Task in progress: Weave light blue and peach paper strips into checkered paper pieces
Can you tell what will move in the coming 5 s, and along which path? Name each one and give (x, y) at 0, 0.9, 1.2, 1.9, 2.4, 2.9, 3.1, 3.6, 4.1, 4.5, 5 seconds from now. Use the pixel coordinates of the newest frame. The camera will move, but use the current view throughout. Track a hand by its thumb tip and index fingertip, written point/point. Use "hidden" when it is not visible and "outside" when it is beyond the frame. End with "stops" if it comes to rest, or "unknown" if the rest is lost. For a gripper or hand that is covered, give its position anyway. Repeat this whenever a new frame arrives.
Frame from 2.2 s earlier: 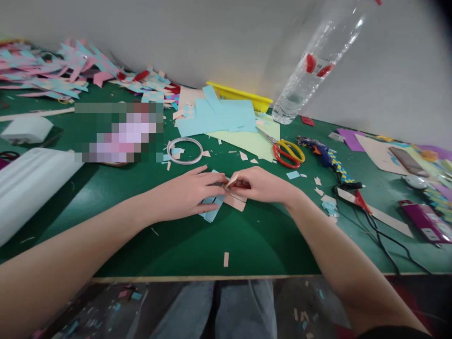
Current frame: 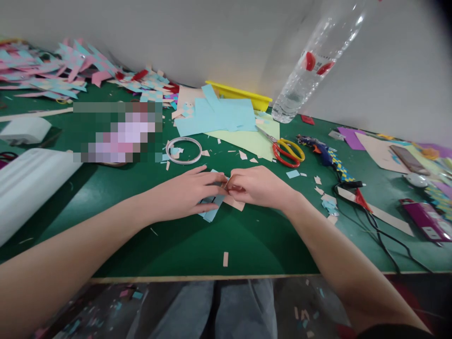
left hand: (216, 205)/(227, 197) (216, 205)/(228, 197) (217, 205)/(228, 196) (216, 205)/(229, 196) (217, 205)/(229, 196) (217, 204)/(228, 196) (217, 204)/(228, 196) (216, 205)/(225, 196) (216, 192)/(224, 183) (215, 193)/(223, 186) (210, 186)/(223, 187)
right hand: (232, 191)/(233, 195) (231, 190)/(234, 192) (230, 190)/(229, 192) (231, 192)/(231, 193) (230, 190)/(231, 189) (243, 170)/(243, 171) (261, 154)/(251, 156) (251, 155)/(246, 156) (245, 193)/(237, 197) (244, 199)/(229, 199) (253, 194)/(261, 207)

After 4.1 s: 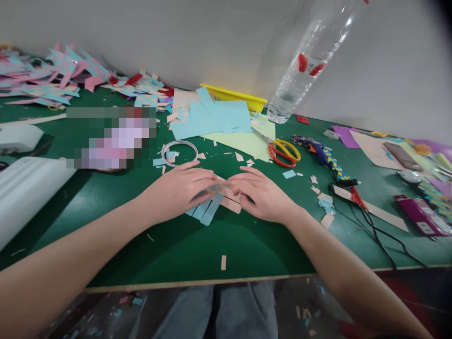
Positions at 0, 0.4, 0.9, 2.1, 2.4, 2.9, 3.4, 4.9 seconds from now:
light blue and peach woven paper piece: (215, 197) (215, 197) (214, 196) (212, 194) (214, 198) (230, 187) (231, 177) (213, 205)
left hand: (212, 195)/(221, 186) (212, 196)/(220, 189) (207, 189)/(219, 190) (202, 176)/(211, 163) (206, 177)/(215, 169) (202, 167)/(209, 168) (214, 176)/(215, 170) (214, 224)/(220, 175)
right hand: (241, 195)/(234, 200) (240, 201)/(226, 202) (250, 196)/(257, 209) (234, 206)/(234, 208) (234, 205)/(233, 203) (238, 196)/(231, 182) (241, 181)/(239, 180) (235, 204)/(220, 196)

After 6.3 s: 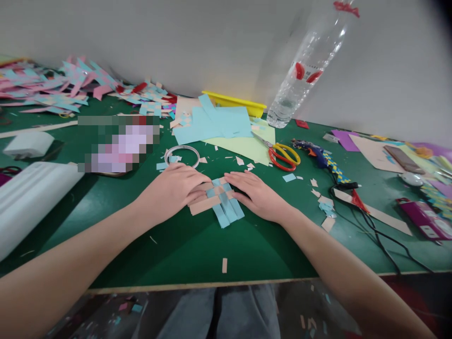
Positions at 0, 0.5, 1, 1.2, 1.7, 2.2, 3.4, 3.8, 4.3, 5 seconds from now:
thin white tape roll: (182, 157) (182, 157) (182, 157) (182, 157) (182, 157) (181, 157) (188, 154) (192, 157) (197, 161) (199, 166)
left hand: (209, 189)/(209, 188) (211, 191)/(210, 189) (211, 193)/(202, 196) (210, 197)/(198, 203) (211, 199)/(206, 200) (192, 168)/(192, 170) (199, 165)/(196, 166) (201, 170)/(198, 170) (204, 177)/(203, 178) (210, 181)/(210, 184)

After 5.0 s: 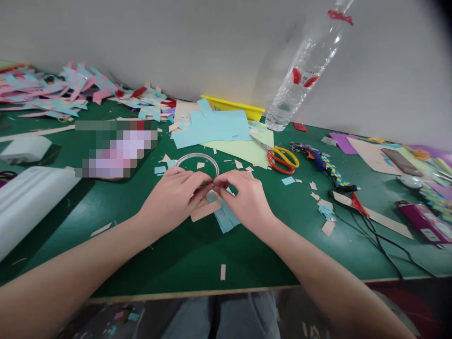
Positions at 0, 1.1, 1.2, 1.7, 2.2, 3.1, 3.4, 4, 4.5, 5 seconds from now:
thin white tape roll: (198, 170) (183, 157) (186, 156) (190, 161) stops
left hand: (209, 186)/(208, 188) (191, 165)/(192, 166) (194, 167)/(195, 167) (212, 180)/(210, 184) (212, 186)/(210, 191) (220, 209)/(221, 197) (219, 213)/(221, 199) (218, 204)/(217, 194) (209, 200)/(193, 207) (210, 202)/(208, 206)
right hand: (218, 186)/(213, 187) (224, 180)/(222, 186) (222, 181)/(222, 180) (216, 183)/(212, 181) (217, 185)/(215, 183) (239, 181)/(238, 183) (238, 189)/(239, 194) (241, 183)/(241, 187) (236, 186)/(238, 190) (235, 188)/(237, 193)

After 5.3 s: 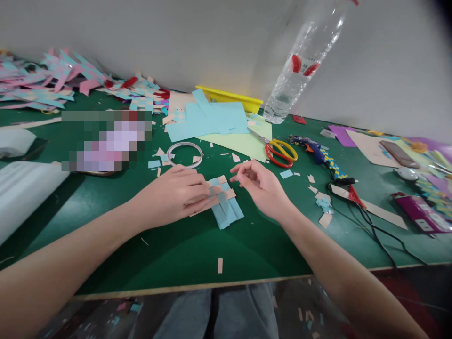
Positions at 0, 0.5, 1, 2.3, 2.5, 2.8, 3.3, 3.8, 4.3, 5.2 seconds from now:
left hand: (210, 200)/(210, 200) (212, 205)/(221, 205) (210, 206)/(217, 204) (212, 202)/(221, 192) (212, 202)/(221, 191) (211, 202)/(220, 191) stops
right hand: (238, 176)/(238, 180) (233, 182)/(236, 187) (233, 180)/(236, 184) (226, 198)/(226, 203) (225, 197)/(226, 203) (225, 197)/(225, 203) (225, 198)/(224, 203) stops

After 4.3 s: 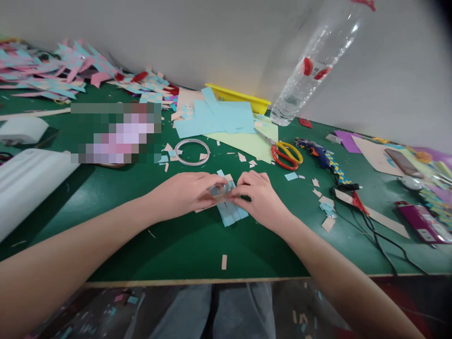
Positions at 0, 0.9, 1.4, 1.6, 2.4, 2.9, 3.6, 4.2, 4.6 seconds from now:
left hand: (214, 199)/(224, 187) (218, 199)/(223, 188) (219, 201)/(231, 194) (222, 207)/(226, 207) (221, 214)/(225, 209) stops

